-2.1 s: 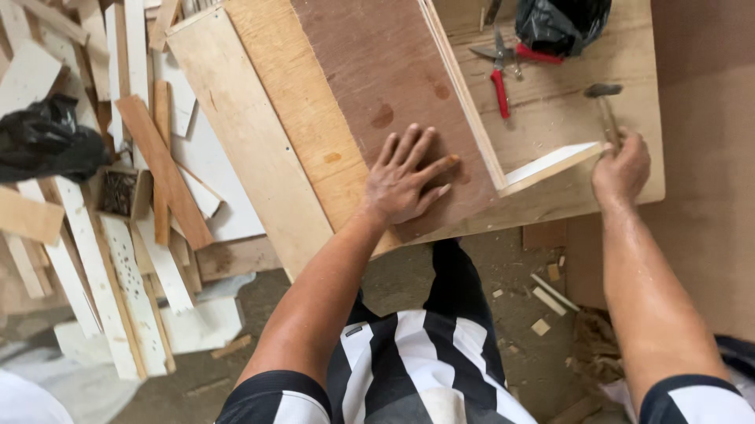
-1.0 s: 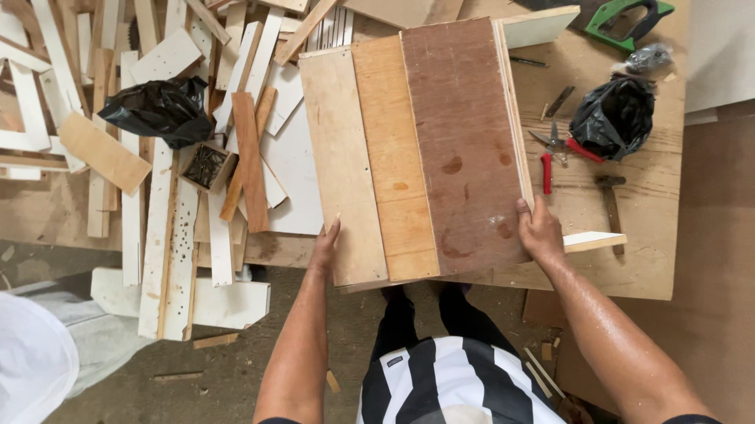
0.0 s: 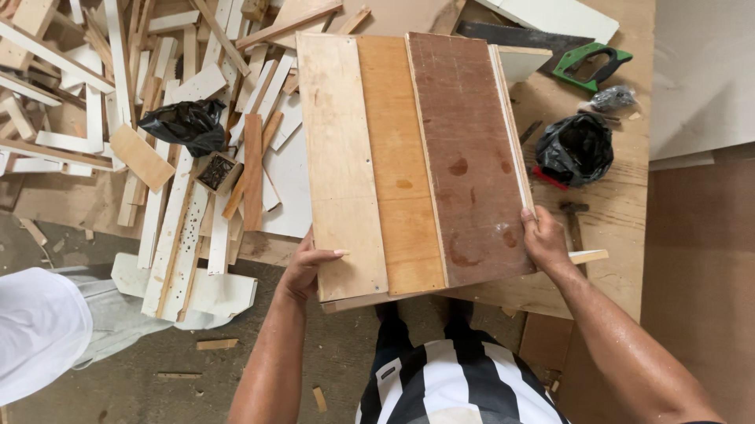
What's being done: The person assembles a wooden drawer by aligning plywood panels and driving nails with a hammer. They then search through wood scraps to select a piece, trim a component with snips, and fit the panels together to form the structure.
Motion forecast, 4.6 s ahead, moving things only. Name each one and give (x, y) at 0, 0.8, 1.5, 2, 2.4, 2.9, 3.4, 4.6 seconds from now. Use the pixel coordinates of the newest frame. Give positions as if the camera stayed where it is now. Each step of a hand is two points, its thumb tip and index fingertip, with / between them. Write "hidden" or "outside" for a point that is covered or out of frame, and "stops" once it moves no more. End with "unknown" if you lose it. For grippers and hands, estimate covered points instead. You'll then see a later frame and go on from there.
wooden shelf frame: (413, 165) (369, 151) (423, 144) (607, 163) (468, 106) (697, 123) hidden (530, 168)
dark brown plywood panel: (470, 159) (453, 155) (498, 155) (690, 188) hidden hidden hidden (472, 184)
left hand: (339, 254)/(336, 212) (337, 235)/(316, 134) (524, 286)/(466, 276) (589, 346)/(514, 314) (639, 348)/(556, 308) (674, 346)/(592, 308) outside outside
right hand: (524, 209)/(525, 215) (463, 220)/(451, 228) (484, 212)/(468, 215) (521, 97)/(524, 88) (491, 4)/(488, 9) (552, 127)/(559, 118) unknown

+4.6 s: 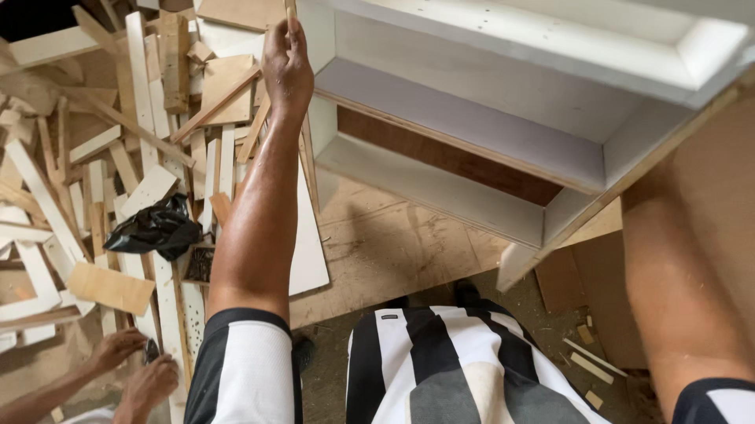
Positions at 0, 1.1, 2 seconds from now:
wooden shelf frame: (495, 124) (469, 144) (453, 163)
dark brown plywood panel: (454, 159) (465, 181) hidden
left hand: (293, 24)/(295, 25) (276, 154)/(267, 143) (244, 227)/(255, 202)

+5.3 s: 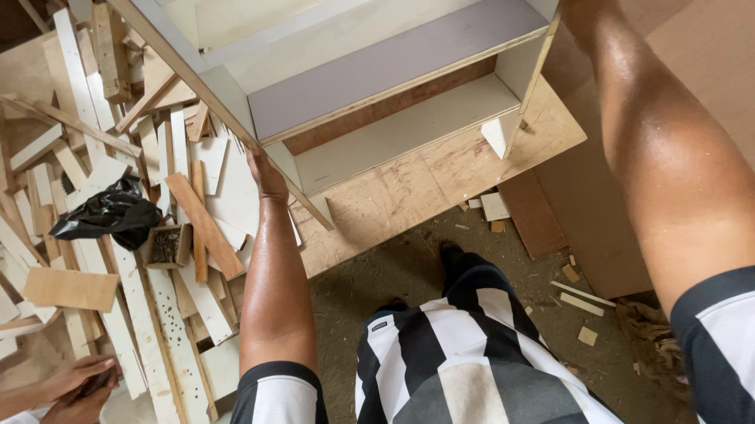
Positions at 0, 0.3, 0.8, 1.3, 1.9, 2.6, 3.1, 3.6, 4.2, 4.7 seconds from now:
wooden shelf frame: (377, 77) (374, 74) (374, 70) (374, 68) (387, 79) (377, 66) outside (495, 24) (445, 21) (286, 129)
dark brown plywood panel: (395, 104) (392, 102) (393, 102) hidden hidden hidden hidden hidden hidden (344, 80)
left hand: (254, 152)/(245, 136) (253, 148)/(245, 129) (250, 145)/(242, 130) (256, 164)/(253, 144) (296, 194)/(280, 207) (388, 129)/(366, 134) (405, 43)/(391, 49) (394, 36)/(391, 38) (330, 41)/(326, 44) (182, 192)/(231, 185)

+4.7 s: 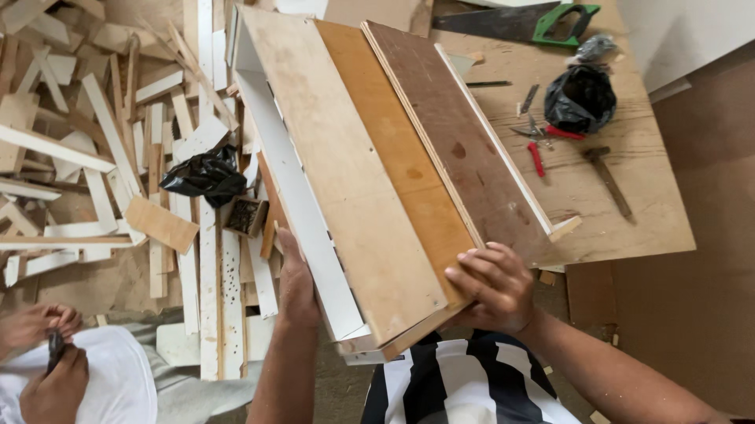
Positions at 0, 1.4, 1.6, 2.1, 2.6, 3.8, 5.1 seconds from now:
wooden shelf frame: (383, 177) (399, 175) (398, 172) (392, 173) (389, 167) (377, 170) (377, 170)
dark brown plywood panel: (454, 147) (442, 164) (438, 163) (432, 163) (430, 156) (416, 174) (416, 174)
red-handled snips: (538, 139) (538, 139) (538, 139) (538, 139) (538, 139) (538, 139) (434, 306)
left hand: (282, 229)/(319, 216) (304, 207)/(328, 214) (301, 199)/(321, 201) (304, 200)/(304, 210) (396, 226)/(374, 207) (434, 276)/(414, 231) (411, 266)/(415, 233)
right hand: (445, 317)/(453, 267) (489, 189)/(493, 193) (483, 189)/(486, 193) (478, 194)/(484, 198) (486, 210)/(498, 196) (524, 169)/(561, 141) (424, 319)/(450, 304)

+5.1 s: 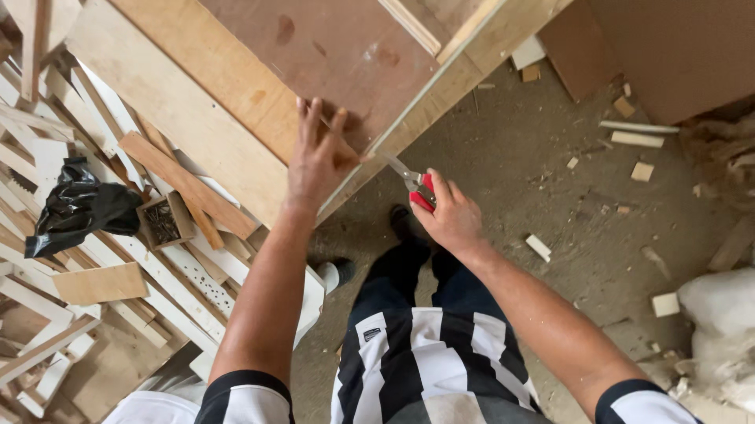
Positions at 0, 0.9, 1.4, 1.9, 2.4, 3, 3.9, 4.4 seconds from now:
red-handled snips: (415, 183) (410, 164) (408, 154) (408, 157) (413, 153) (425, 137) (433, 127) (429, 129)
left hand: (365, 156)/(341, 114) (377, 156)/(332, 101) (375, 156)/(324, 103) (370, 156)/(321, 104) (371, 155)/(323, 103) (375, 146)/(324, 101) stops
right hand: (413, 203)/(430, 169) (408, 188)/(434, 158) (416, 177)/(434, 143) (413, 179)/(432, 141) (415, 171)/(434, 135) (433, 162)/(448, 118) (439, 150)/(457, 108) (433, 146)/(454, 109)

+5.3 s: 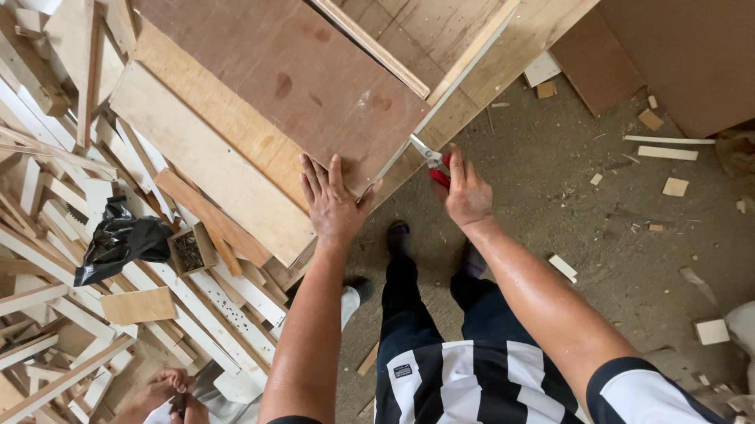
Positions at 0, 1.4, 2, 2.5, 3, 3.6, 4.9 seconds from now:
dark brown plywood panel: (287, 80) (275, 65) (262, 60) (274, 71) (210, 68) (112, 207) (147, 198)
red-handled snips: (433, 160) (442, 149) (442, 147) (444, 139) (474, 128) (340, 118) outside
left hand: (379, 186)/(332, 155) (339, 155)/(313, 161) (335, 151)/(331, 147) (332, 157)/(323, 155) (281, 170)/(280, 160) (192, 281)/(187, 271) (203, 265)/(194, 278)
right hand: (434, 178)/(455, 143) (442, 169)/(462, 130) (443, 169)/(462, 128) (450, 166)/(462, 121) (476, 158)/(491, 111) (352, 144)/(349, 86) (381, 13)/outside

